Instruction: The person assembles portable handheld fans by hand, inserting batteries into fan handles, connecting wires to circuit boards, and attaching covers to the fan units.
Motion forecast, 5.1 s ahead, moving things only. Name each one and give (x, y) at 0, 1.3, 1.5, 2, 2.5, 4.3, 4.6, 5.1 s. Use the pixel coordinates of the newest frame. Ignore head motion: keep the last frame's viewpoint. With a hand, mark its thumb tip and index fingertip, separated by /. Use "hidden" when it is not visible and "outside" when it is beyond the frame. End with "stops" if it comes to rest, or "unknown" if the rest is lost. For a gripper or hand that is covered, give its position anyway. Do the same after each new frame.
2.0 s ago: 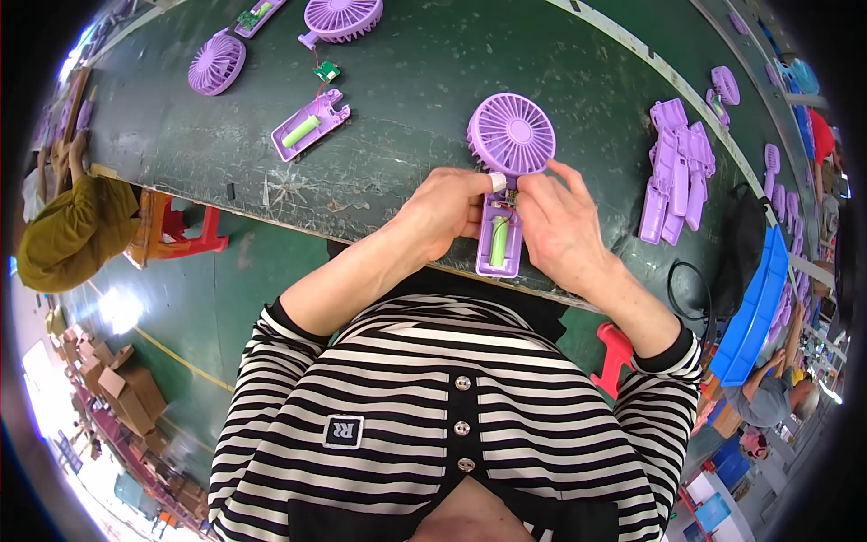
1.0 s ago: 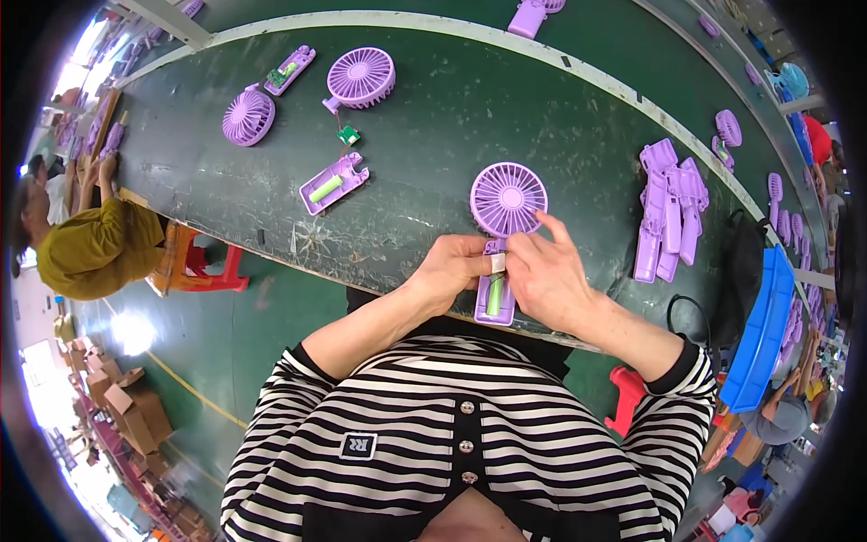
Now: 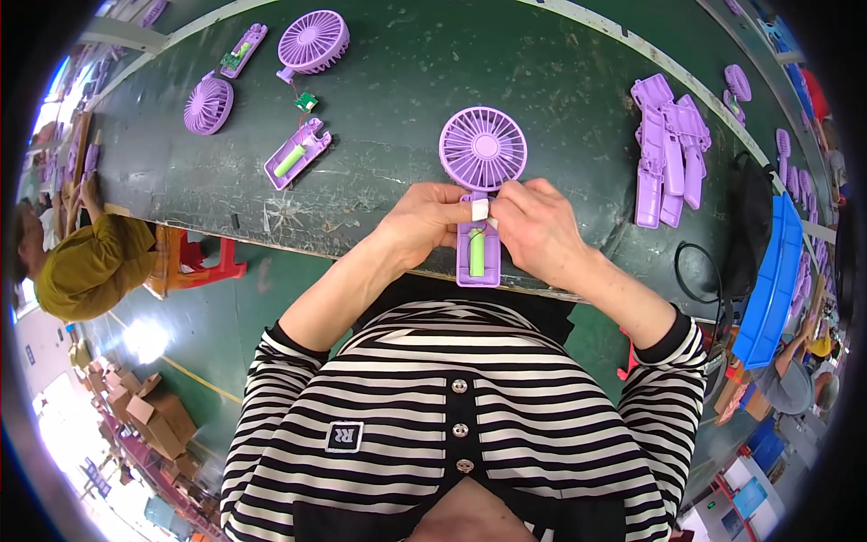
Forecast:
purple handheld fan: (481, 190) (443, 143) (443, 146) (447, 154) (472, 169) (455, 190) stops
purple handle cover: hidden hidden hidden hidden hidden (524, 202) (499, 243) (478, 236)
left hand: (482, 202)/(488, 206) (456, 167)/(464, 159) (460, 169)/(467, 161) (461, 177)/(466, 166) (464, 187)/(470, 183) (477, 203)/(486, 205) (465, 183)/(484, 199) (457, 171)/(487, 195)
right hand: (502, 223)/(501, 217) (480, 249)/(485, 190) (498, 227)/(506, 162) (498, 237)/(481, 206) (494, 248)/(467, 211) (537, 233)/(553, 191) (511, 279)/(527, 225) (490, 269)/(507, 219)

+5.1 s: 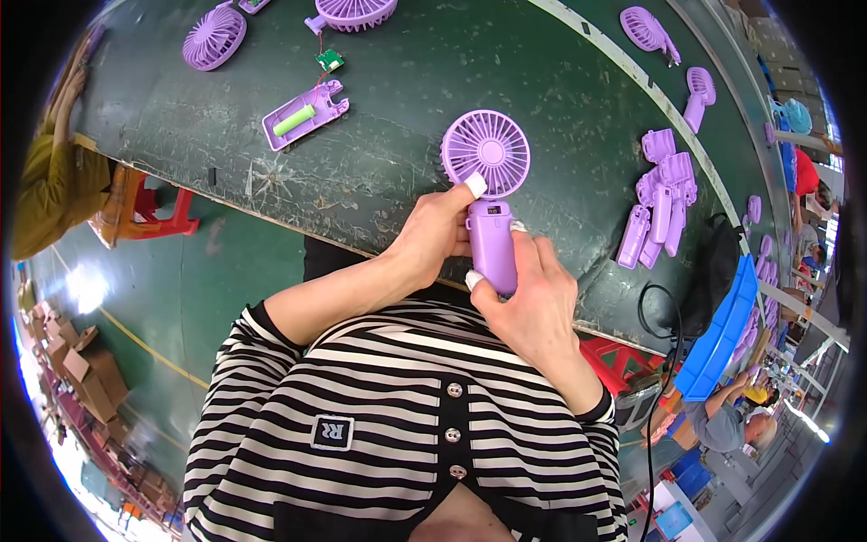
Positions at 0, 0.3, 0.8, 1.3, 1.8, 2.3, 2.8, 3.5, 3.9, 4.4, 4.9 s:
purple handheld fan: (488, 198) (488, 197) (488, 195) (481, 187) (480, 192) (486, 191) (484, 186) (623, 17) (684, 80) stops
purple handle cover: (492, 247) (491, 244) (491, 243) (488, 241) (485, 246) (492, 244) (492, 239) (630, 36) (688, 99) stops
purple handheld fan: (329, 58) (329, 58) (329, 58) (329, 58) (329, 58) (329, 58) (329, 58) (329, 58) (329, 58) (327, 61) (371, 123)
left hand: (478, 175)/(494, 204) (481, 177)/(495, 203) (499, 198)/(501, 208) (486, 195)/(492, 199) (491, 203)/(496, 205) (493, 209)/(500, 202) (495, 221)/(502, 198) (457, 214)/(468, 185) (349, 173)/(350, 156) (316, 130)/(307, 99) (350, 177)/(389, 173)
right hand: (488, 279)/(515, 234) (489, 276)/(513, 233) (488, 275)/(511, 233) (488, 249)/(497, 243) (482, 249)/(476, 246) (477, 244)/(478, 226) (478, 239)/(480, 219) (626, 54)/(645, 41) outside (325, 41)/outside (394, 59)/(425, 19)

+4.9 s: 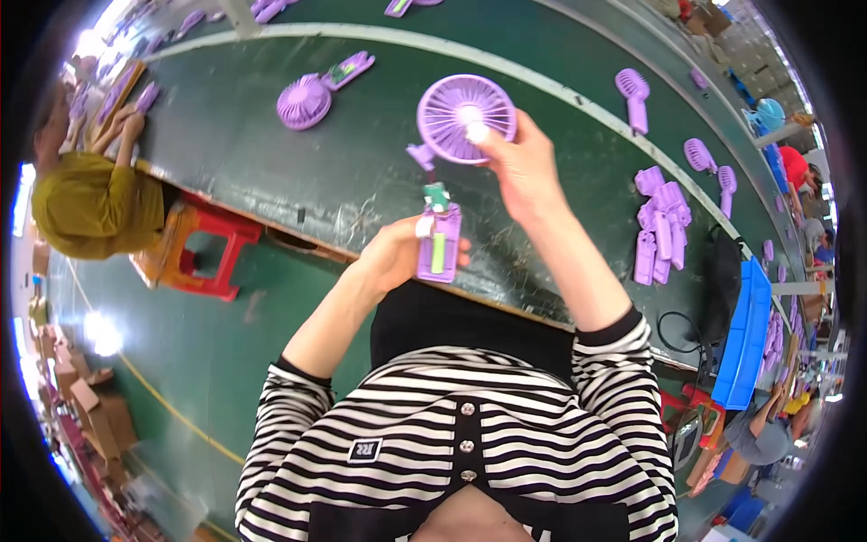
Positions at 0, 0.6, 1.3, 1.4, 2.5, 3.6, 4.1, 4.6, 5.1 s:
purple handheld fan: (450, 176) (487, 233) (573, 221) (577, 221) (587, 239) (587, 224) (591, 222) (587, 224) (584, 227)
left hand: (430, 218)/(455, 220) (487, 269)/(490, 251) (576, 228)/(569, 238) (579, 225)/(573, 236) (574, 239)/(581, 250) (575, 217)/(581, 232) (583, 212)/(589, 225) (576, 216)/(581, 229) (582, 236)/(578, 242)
right hand: (468, 130)/(479, 107) (515, 204)/(516, 170) (606, 255)/(619, 237) (607, 264)/(617, 251) (594, 258)/(601, 249) (604, 241)/(605, 232) (604, 239)/(605, 229) (603, 245)/(603, 232) (594, 259)/(595, 246)

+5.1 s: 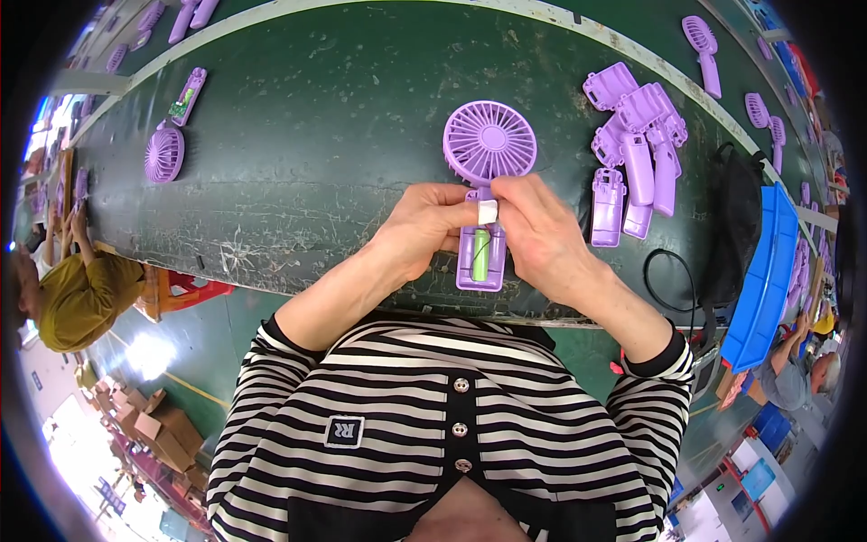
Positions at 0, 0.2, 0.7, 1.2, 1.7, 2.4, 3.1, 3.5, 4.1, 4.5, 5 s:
purple handheld fan: (486, 190) (486, 189) (486, 192) (489, 189) (483, 190) (482, 175) (470, 180) (472, 179) (478, 190) stops
purple handle cover: hidden hidden hidden hidden hidden hidden hidden (603, 116) (517, 212) (494, 238) (487, 234)
left hand: (486, 203)/(490, 205) (485, 212)/(493, 208) (483, 211)/(491, 208) (485, 209)/(494, 206) (485, 198)/(490, 203) (480, 187)/(487, 187) (467, 190)/(474, 192) (472, 188)/(477, 189) (481, 198)/(488, 198) (472, 172)/(493, 196) (487, 188)/(497, 200)
right hand: (511, 232)/(507, 215) (508, 235)/(506, 217) (510, 229)/(508, 217) (508, 227)/(511, 219) (513, 218)/(504, 207) (480, 271)/(473, 223) (650, 125)/(632, 87) (597, 145)/(614, 83) (521, 233)/(536, 185) (497, 258)/(520, 213) (478, 251)/(508, 208)

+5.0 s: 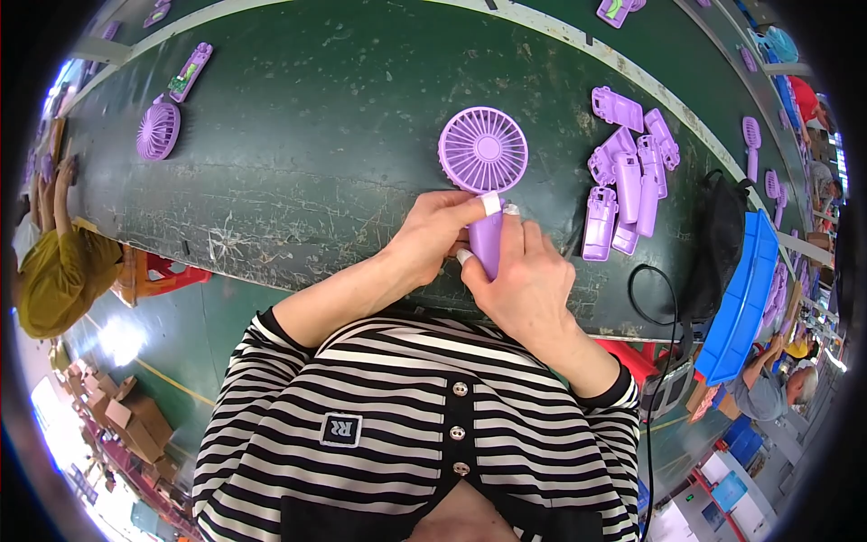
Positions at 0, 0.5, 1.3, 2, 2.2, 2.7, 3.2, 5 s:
purple handheld fan: (485, 194) (482, 197) (500, 182) (502, 185) (499, 182) (678, 24) (726, 87) (726, 87)
purple handle cover: (486, 240) (483, 240) (505, 237) (506, 238) (504, 235) (679, 58) (724, 110) (724, 110)
left hand: (490, 196)/(495, 207) (499, 201)/(502, 207) (482, 192)/(492, 186) (492, 214)/(499, 193) (487, 211)/(495, 189) (442, 206)/(452, 186) (407, 86)/(411, 71) (206, 98)/(208, 88)
right hand: (475, 256)/(509, 216) (476, 257)/(513, 214) (473, 242)/(472, 229) (474, 240)/(472, 219) (474, 238)/(471, 215) (607, 73)/(622, 59) (592, 28)/(617, 10) (470, 37)/(453, 26)

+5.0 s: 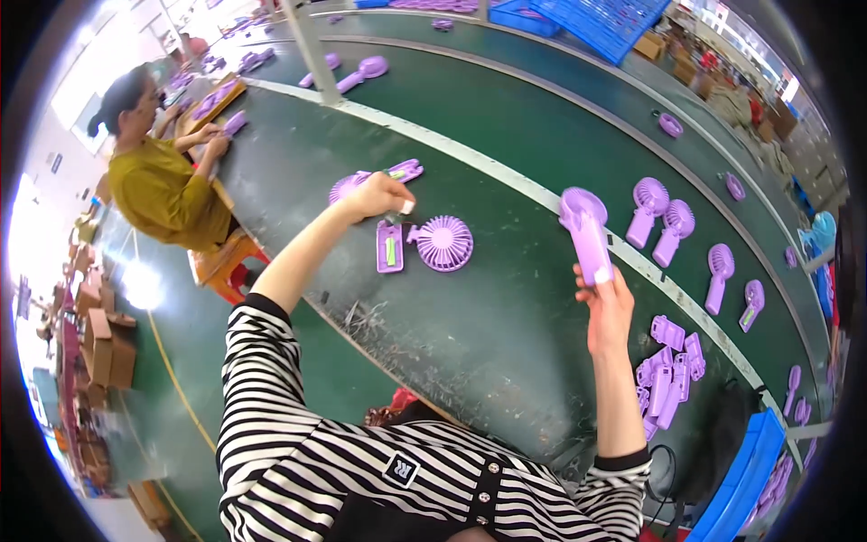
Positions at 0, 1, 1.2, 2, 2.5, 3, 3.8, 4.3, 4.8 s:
purple handheld fan: (587, 233) (555, 342) (544, 338) (586, 374) (586, 376) (567, 354) (576, 371) (584, 370) (585, 365)
left hand: (412, 207)/(415, 200) (498, 350)/(507, 352) (494, 349)/(502, 350) (530, 399)/(545, 381) (561, 385)/(558, 386) (552, 354)/(550, 364) (554, 380)/(557, 382) (556, 373)/(564, 379) (559, 360)/(566, 371)
right hand: (601, 271)/(592, 258) (584, 314)/(623, 305) (564, 314)/(609, 296) (594, 362)/(620, 329) (583, 363)/(602, 329) (582, 380)/(604, 358) (560, 389)/(568, 380) (569, 397)/(575, 393) (563, 398)/(569, 394)

